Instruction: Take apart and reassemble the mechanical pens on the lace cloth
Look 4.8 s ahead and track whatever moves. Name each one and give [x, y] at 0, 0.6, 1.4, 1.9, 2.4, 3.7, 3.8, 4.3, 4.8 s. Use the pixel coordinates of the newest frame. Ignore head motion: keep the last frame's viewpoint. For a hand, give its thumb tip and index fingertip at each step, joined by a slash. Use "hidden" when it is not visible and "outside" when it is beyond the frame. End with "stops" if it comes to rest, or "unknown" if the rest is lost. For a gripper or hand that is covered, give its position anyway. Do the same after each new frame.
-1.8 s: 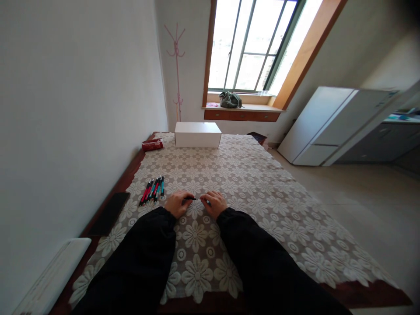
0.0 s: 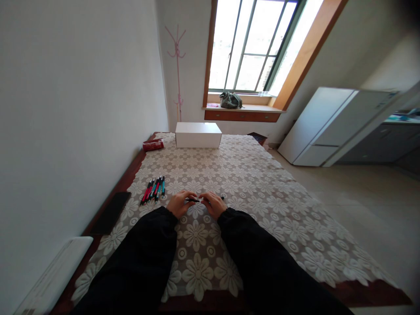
right hand: [202, 201]/[199, 200] [204, 198]/[203, 194] [207, 204]/[206, 203] [209, 207]/[204, 199] [212, 203]/[211, 201] [208, 202]/[208, 202] stops

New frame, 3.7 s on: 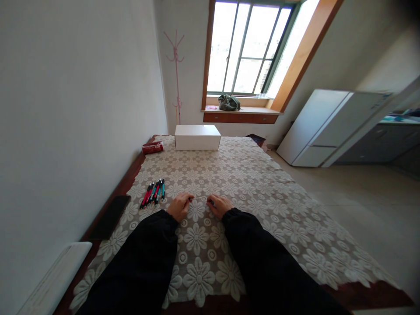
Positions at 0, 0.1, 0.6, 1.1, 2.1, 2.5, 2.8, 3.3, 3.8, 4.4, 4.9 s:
left hand: [188, 202]/[195, 200] [189, 202]/[195, 200] [193, 204]/[198, 203] stops

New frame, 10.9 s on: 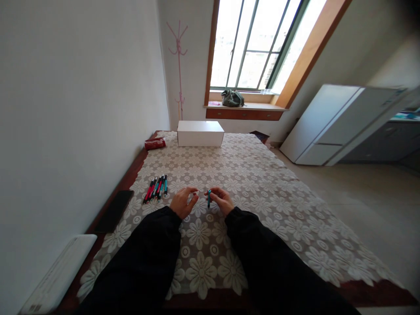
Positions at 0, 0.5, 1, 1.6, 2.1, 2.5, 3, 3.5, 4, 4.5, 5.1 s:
left hand: [197, 197]/[198, 193] [192, 194]/[197, 195] [192, 195]/[198, 194] [193, 196]/[199, 195] [195, 198]/[202, 196] [193, 199]/[204, 195] [196, 202]/[202, 194] [190, 204]/[192, 200] [195, 204]/[198, 202] stops
right hand: [210, 195]/[209, 193] [218, 189]/[218, 187] [210, 197]/[209, 194] [209, 198]/[207, 196] [209, 196]/[207, 194] [206, 199]/[204, 197] [205, 201]/[202, 200] stops

